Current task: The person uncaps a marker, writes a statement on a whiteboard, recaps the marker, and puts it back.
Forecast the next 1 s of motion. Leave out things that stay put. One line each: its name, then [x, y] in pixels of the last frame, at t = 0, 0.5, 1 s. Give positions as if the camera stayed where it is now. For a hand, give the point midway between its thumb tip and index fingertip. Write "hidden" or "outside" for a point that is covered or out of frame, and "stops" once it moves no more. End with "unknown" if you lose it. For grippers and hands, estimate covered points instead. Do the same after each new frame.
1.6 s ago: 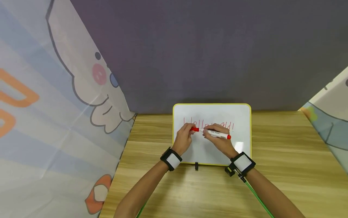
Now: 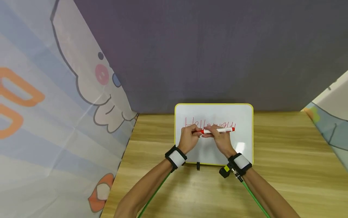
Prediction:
white marker with red end: [219, 130] [212, 129] hidden
left hand: [201, 134] [197, 129] [178, 117]

